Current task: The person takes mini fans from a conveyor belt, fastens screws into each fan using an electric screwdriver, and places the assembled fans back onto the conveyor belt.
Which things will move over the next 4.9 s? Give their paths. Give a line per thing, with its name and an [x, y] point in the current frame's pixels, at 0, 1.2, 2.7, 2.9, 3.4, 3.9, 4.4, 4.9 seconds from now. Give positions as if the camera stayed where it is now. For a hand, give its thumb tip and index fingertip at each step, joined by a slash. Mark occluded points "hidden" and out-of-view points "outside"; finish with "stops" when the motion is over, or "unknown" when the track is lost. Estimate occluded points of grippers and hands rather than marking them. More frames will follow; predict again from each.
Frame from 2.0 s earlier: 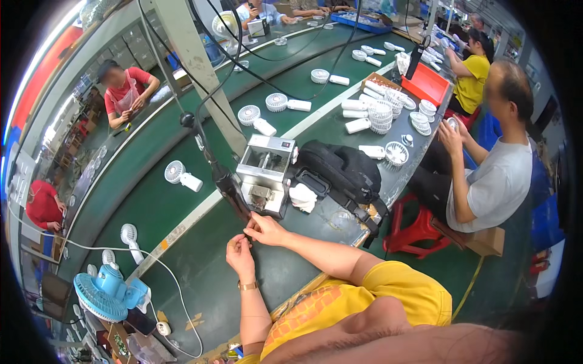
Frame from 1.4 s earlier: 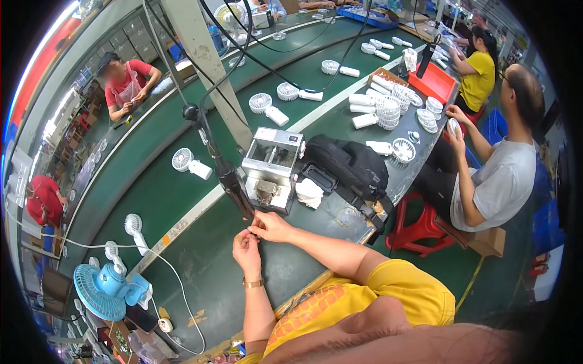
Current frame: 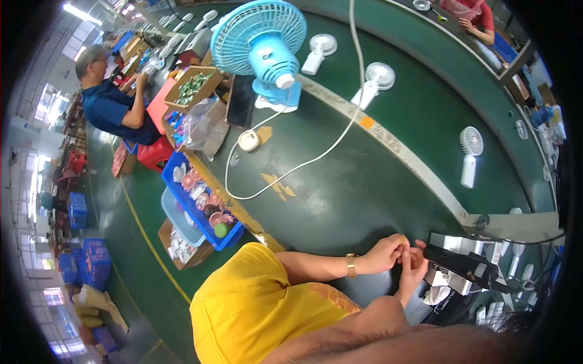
black electric screwdriver: [458, 264] [449, 263] [468, 288] [470, 282] [473, 295] [461, 276] [453, 279] [429, 270]
white mini fan: [374, 84] [374, 84] [444, 223] [431, 251] stops
left hand: [398, 250]/[405, 248] [394, 255]/[409, 244] [413, 229]/[416, 215] [406, 254]/[408, 246] [404, 261]/[406, 253] [403, 261]/[406, 252] stops
right hand: [406, 252]/[416, 242] [398, 253]/[408, 243] [453, 258]/[479, 262] [456, 259]/[475, 264] [469, 267]/[480, 275] [449, 260]/[464, 256] [437, 258]/[455, 256] [407, 250]/[426, 243]

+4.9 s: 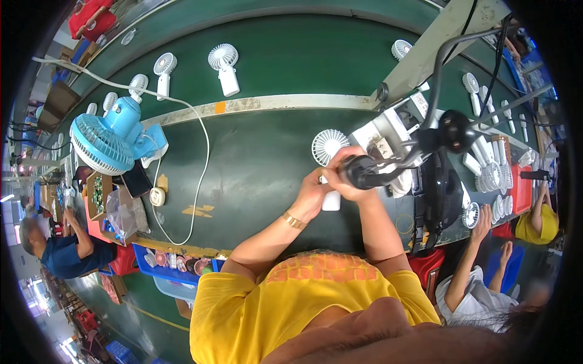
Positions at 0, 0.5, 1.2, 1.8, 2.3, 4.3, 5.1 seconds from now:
black electric screwdriver: [361, 172] [424, 154] [388, 158] [407, 165] [414, 145] [408, 142] [374, 153]
white mini fan: [330, 162] [331, 162] [328, 161] [323, 156] [430, 84] stops
white mini fan: [225, 67] [225, 67] [225, 67] [225, 67] [265, 60] [327, 160] [318, 162]
left hand: [337, 181]/[335, 173] [342, 183]/[339, 172] [349, 188]/[346, 178] [347, 180]/[342, 165] [279, 78]/[264, 71] [344, 186]/[339, 169] [345, 185]/[343, 175]
right hand: [324, 174]/[336, 154] [386, 138]/[407, 131] [353, 152]/[372, 135] [371, 149]/[392, 140] [379, 140]/[403, 123] [375, 146]/[392, 126] [355, 166]/[361, 136]

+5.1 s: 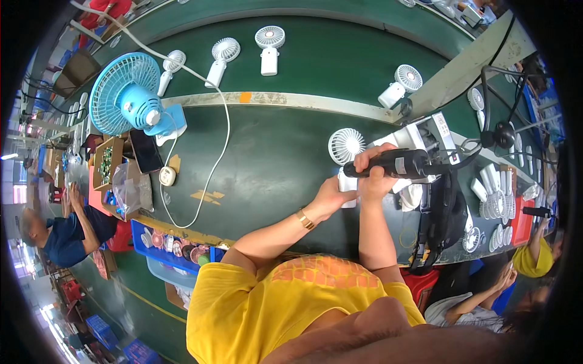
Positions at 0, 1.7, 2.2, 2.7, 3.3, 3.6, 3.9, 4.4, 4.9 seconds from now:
black electric screwdriver: [394, 164] [413, 166] [371, 171] [439, 167] [404, 170] [400, 167] [393, 167] [435, 157] [431, 159]
white mini fan: [347, 161] [387, 69] stops
white mini fan: [221, 59] [357, 168] [356, 165] [357, 168] [351, 168] [349, 168] [347, 166] [320, 81] [376, 73]
white mini fan: [170, 70] [170, 70] [170, 70] [170, 70] [170, 70] [170, 70] [170, 70] [170, 70] [266, 56]
left hand: [357, 192]/[357, 182] [354, 184]/[352, 177] [351, 183]/[349, 175] [352, 186]/[351, 176] [358, 196]/[357, 184] [358, 197]/[357, 186] [357, 196]/[355, 184] [335, 113]/[317, 88] [271, 78]/[257, 67]
right hand: [375, 173]/[382, 146] [410, 186]/[403, 144] [340, 176]/[358, 154] [410, 165]/[426, 146] [398, 187]/[393, 147] [388, 183]/[388, 146] [382, 183]/[384, 148] [415, 155]/[429, 136] [410, 161]/[425, 138]

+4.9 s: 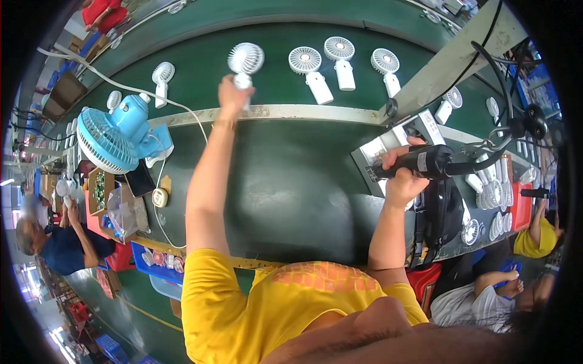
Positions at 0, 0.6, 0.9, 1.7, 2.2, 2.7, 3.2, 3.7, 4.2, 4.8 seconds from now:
black electric screwdriver: [419, 162] [402, 169] [394, 166] [425, 163] [398, 170] [380, 170] [422, 176] [414, 163] [415, 161] [398, 168]
white mini fan: [244, 71] [337, 178] [337, 177] [335, 172] [335, 172] [336, 170] [333, 157] [335, 73] stops
white mini fan: [162, 82] [162, 82] [162, 82] [162, 82] [162, 82] [162, 82] [162, 82] [199, 70] [264, 165] [339, 185]
left hand: [253, 90]/[239, 80] [344, 189]/[342, 183] [344, 190]/[343, 183] [343, 191]/[341, 180] [350, 200]/[346, 186] [350, 199]/[348, 188] [346, 184]/[339, 166] [229, 75]/[213, 74] [331, 158]/[326, 141] [346, 195]/[344, 186]
right hand: [397, 166]/[411, 140] [400, 188]/[389, 148] [381, 185]/[375, 149] [399, 167]/[411, 143] [392, 190]/[386, 148] [371, 188]/[367, 151] [407, 185]/[413, 148] [399, 161]/[410, 136] [405, 163]/[412, 142] [395, 188]/[384, 148]

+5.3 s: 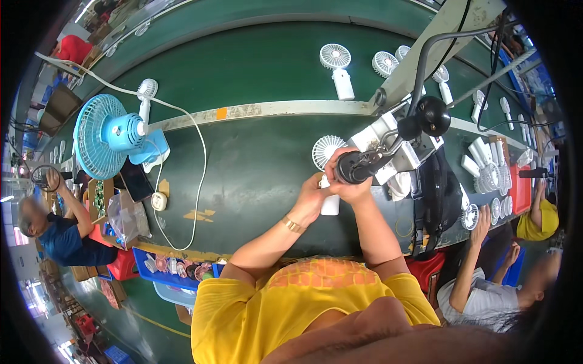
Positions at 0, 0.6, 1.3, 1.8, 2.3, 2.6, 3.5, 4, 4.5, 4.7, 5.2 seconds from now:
black electric screwdriver: [355, 167] [412, 144] [377, 158] [374, 157] [371, 147] [356, 145] [353, 140] [355, 140] [351, 135] [368, 137] [383, 136]
white mini fan: [330, 168] [329, 166] [328, 167] [331, 163] [367, 73] stops
left hand: [337, 185]/[334, 178] [343, 193]/[338, 176] [347, 195]/[344, 185] [345, 195]/[342, 181] [318, 135]/[311, 117] [317, 174]/[317, 166] [315, 176]/[316, 171] [315, 177]/[316, 172] [313, 178]/[315, 175] [323, 176]/[324, 174] [328, 175]/[332, 172]
right hand: [321, 189]/[336, 155] [390, 147]/[401, 125] [372, 177]/[365, 138] [363, 175]/[358, 143] [334, 169]/[348, 153] [325, 172]/[335, 161] [326, 174]/[334, 162] [326, 174]/[334, 162] [324, 174]/[332, 162] [333, 169]/[338, 155] [343, 162]/[348, 147]

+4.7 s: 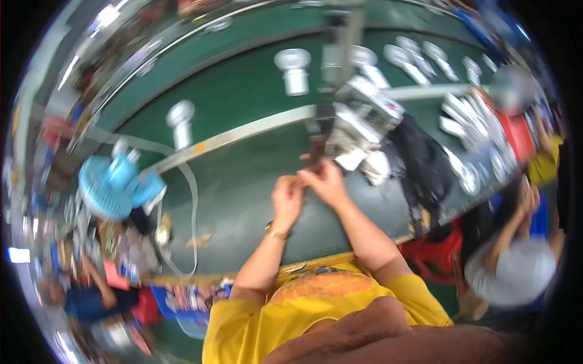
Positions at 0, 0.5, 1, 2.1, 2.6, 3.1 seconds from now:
black electric screwdriver: [322, 132] [335, 126] [334, 124] [334, 126] [334, 121] [333, 114]
right hand: [303, 174]/[305, 159] [309, 164]/[311, 149] [309, 160]/[311, 146] [310, 161]/[311, 146] [311, 158]/[313, 140] [309, 174]/[319, 175]

